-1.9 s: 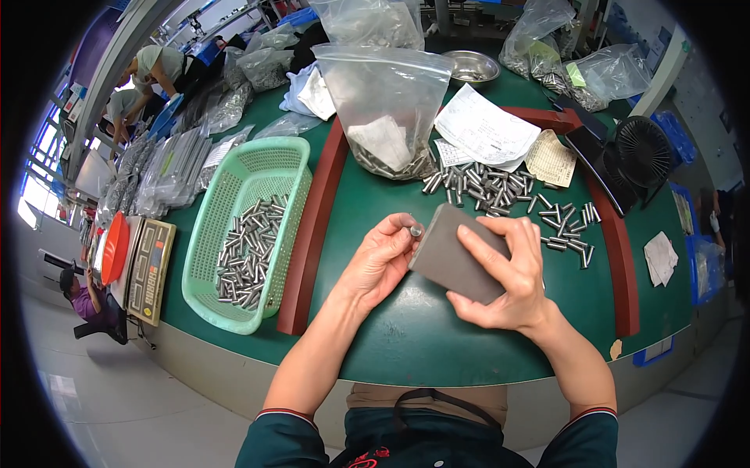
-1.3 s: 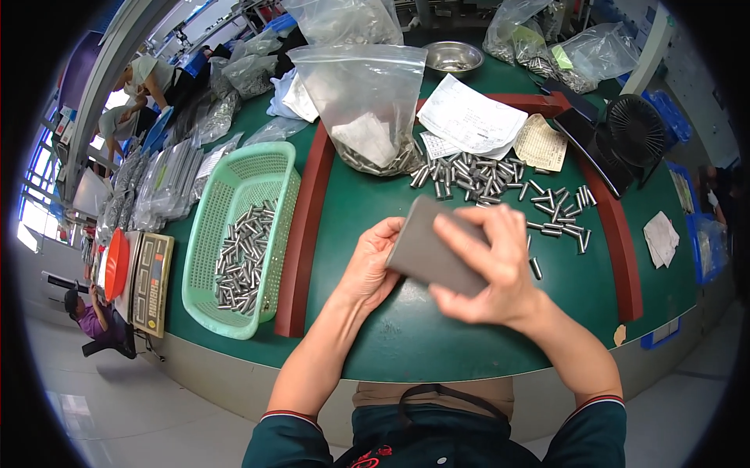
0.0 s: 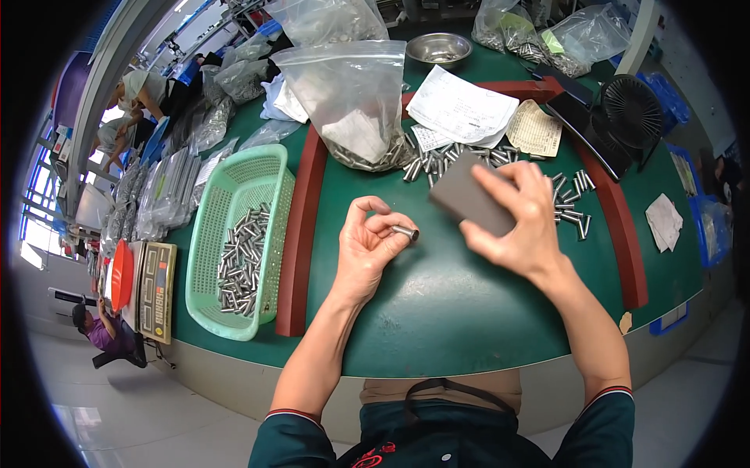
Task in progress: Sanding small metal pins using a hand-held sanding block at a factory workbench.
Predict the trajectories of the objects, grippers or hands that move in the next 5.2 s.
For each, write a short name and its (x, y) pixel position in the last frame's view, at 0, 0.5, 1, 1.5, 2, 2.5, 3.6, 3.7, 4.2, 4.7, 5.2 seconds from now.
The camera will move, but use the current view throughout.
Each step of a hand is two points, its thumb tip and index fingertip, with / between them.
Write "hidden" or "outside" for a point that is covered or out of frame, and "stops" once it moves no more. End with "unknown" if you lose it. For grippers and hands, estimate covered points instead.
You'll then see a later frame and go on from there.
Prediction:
dark gray sanding block: (477, 198) (477, 199) (451, 217) (433, 249) (480, 193) (445, 234) (473, 198) (457, 215) (448, 209) (477, 188) (432, 240)
small metal pin: (405, 232) (400, 227) (403, 229) (406, 230) (409, 230) hidden (407, 231) (409, 235) (422, 242) (407, 237) hidden
left hand: (407, 236)/(383, 209) (396, 228)/(387, 202) (405, 233)/(388, 204) (415, 239)/(392, 201) (407, 233)/(390, 196) (404, 230)/(407, 219) (395, 234)/(398, 226) (400, 229)/(402, 222) (409, 237)/(417, 226) (396, 237)/(402, 238) (402, 238)/(408, 223)
right hand: (468, 238)/(472, 181) (469, 233)/(479, 174) (451, 250)/(454, 189) (443, 272)/(439, 206) (469, 227)/(481, 169) (448, 276)/(439, 211) (465, 235)/(473, 172) (454, 256)/(456, 191) (453, 246)/(453, 184) (472, 222)/(484, 161) (440, 269)/(434, 206)

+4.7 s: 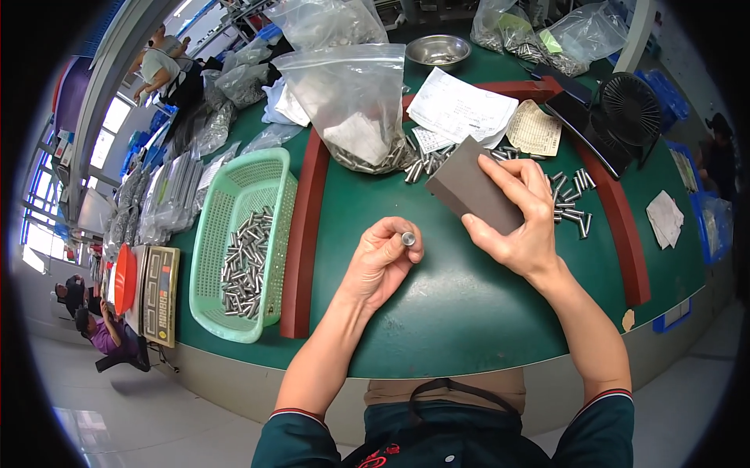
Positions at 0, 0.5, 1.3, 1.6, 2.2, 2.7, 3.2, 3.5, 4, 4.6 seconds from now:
dark gray sanding block: (476, 188) (431, 242) (424, 257) (477, 187) (434, 223) (461, 199) (421, 250) (476, 181) (448, 219) (478, 187)
small metal pin: (407, 239) hidden hidden (417, 232) (419, 239) (419, 245) (420, 248) (420, 249) (409, 242) (395, 232)
left hand: (396, 239)/(402, 239) (402, 240)/(407, 225) (410, 236)/(415, 224) (403, 231)/(412, 230) (403, 236)/(422, 232) (405, 234)/(415, 252) (408, 256)/(417, 257) (418, 237)/(411, 265) (410, 230)/(419, 229) (383, 224)/(395, 242)
right hand: (471, 222)/(482, 161) (441, 270)/(433, 208) (435, 275)/(429, 212) (469, 222)/(482, 157) (440, 253)/(441, 189) (453, 239)/(464, 173) (429, 275)/(425, 209) (463, 217)/(481, 154) (445, 269)/(441, 203) (472, 219)/(483, 157)

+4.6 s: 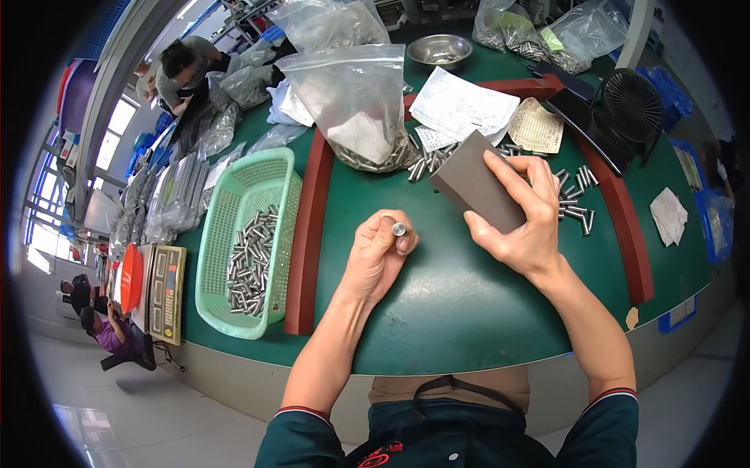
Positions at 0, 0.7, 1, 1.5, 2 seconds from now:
dark gray sanding block: (480, 184) (500, 171) (505, 165) (593, 126) (647, 129)
small metal pin: (398, 229) (415, 227) (420, 230) hidden hidden
left hand: (386, 221)/(399, 239) (403, 226)/(409, 219) (413, 231)/(413, 221) (253, 272)/(252, 266) (291, 255)/(290, 246)
right hand: (475, 216)/(485, 154) (489, 204)/(506, 144) (493, 196)/(514, 139) (573, 137)/(603, 103) (647, 129)/(650, 112)

